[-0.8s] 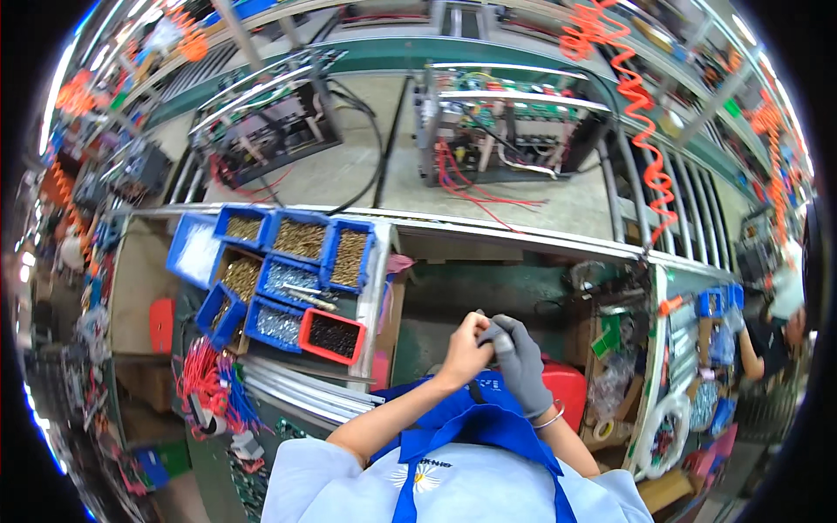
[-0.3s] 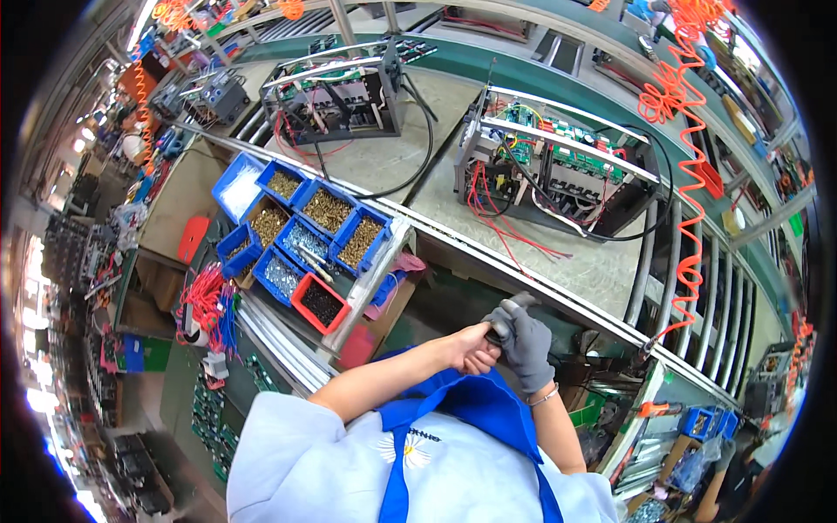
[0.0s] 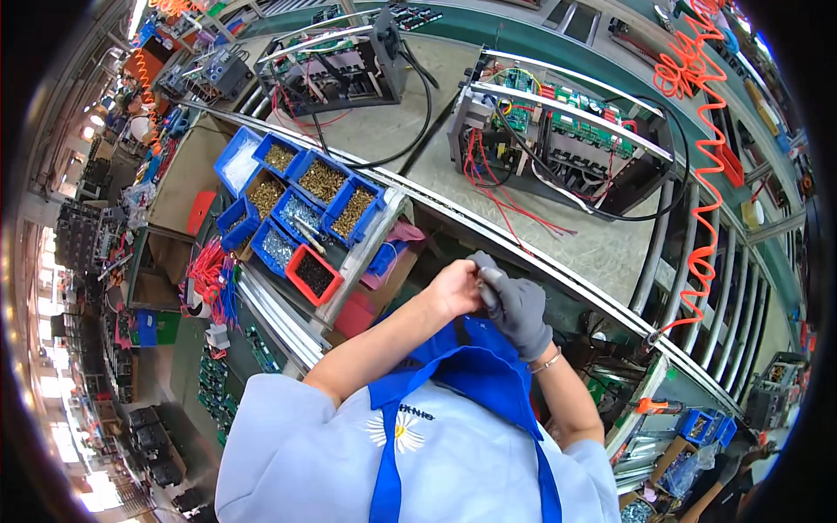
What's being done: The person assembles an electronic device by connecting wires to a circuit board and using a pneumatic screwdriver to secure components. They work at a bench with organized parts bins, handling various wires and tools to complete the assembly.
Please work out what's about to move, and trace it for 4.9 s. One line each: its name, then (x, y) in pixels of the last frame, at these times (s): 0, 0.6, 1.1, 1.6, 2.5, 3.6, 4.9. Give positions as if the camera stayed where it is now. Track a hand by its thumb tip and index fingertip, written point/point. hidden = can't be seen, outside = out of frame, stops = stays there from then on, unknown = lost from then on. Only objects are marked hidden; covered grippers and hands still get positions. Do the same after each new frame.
left hand: (476, 261)/(476, 267) (561, 243)/(573, 257) (648, 174)/(672, 225) (640, 135)/(676, 185) (569, 123)/(566, 92) (558, 120)/(555, 93) (598, 136)/(586, 109)
right hand: (480, 293)/(480, 273) (493, 229)/(499, 222) (511, 186)/(517, 176) (625, 268)/(652, 261) (620, 450)/(625, 483) (628, 453)/(627, 478) (660, 399)/(650, 408)

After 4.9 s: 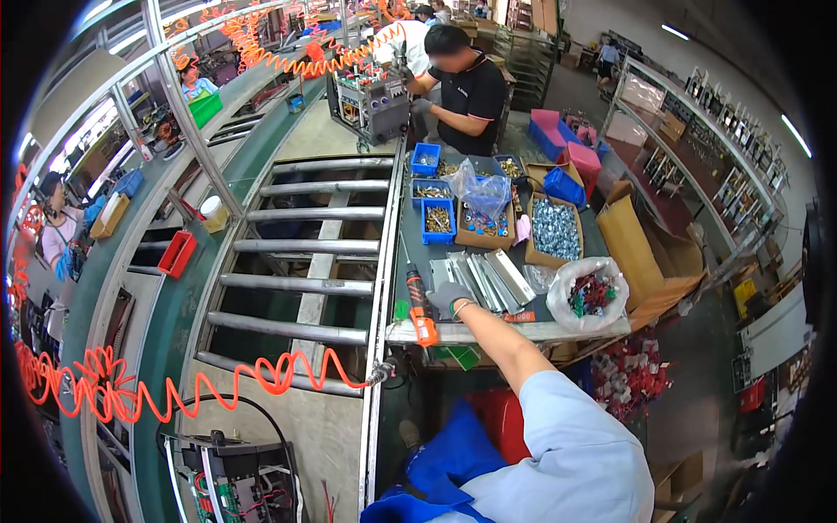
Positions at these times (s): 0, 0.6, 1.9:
flat silver metal bracket: (442, 281) (470, 238) (509, 269)
right hand: (429, 294)/(441, 295) (466, 261)/(471, 259) (503, 294)/(518, 263)

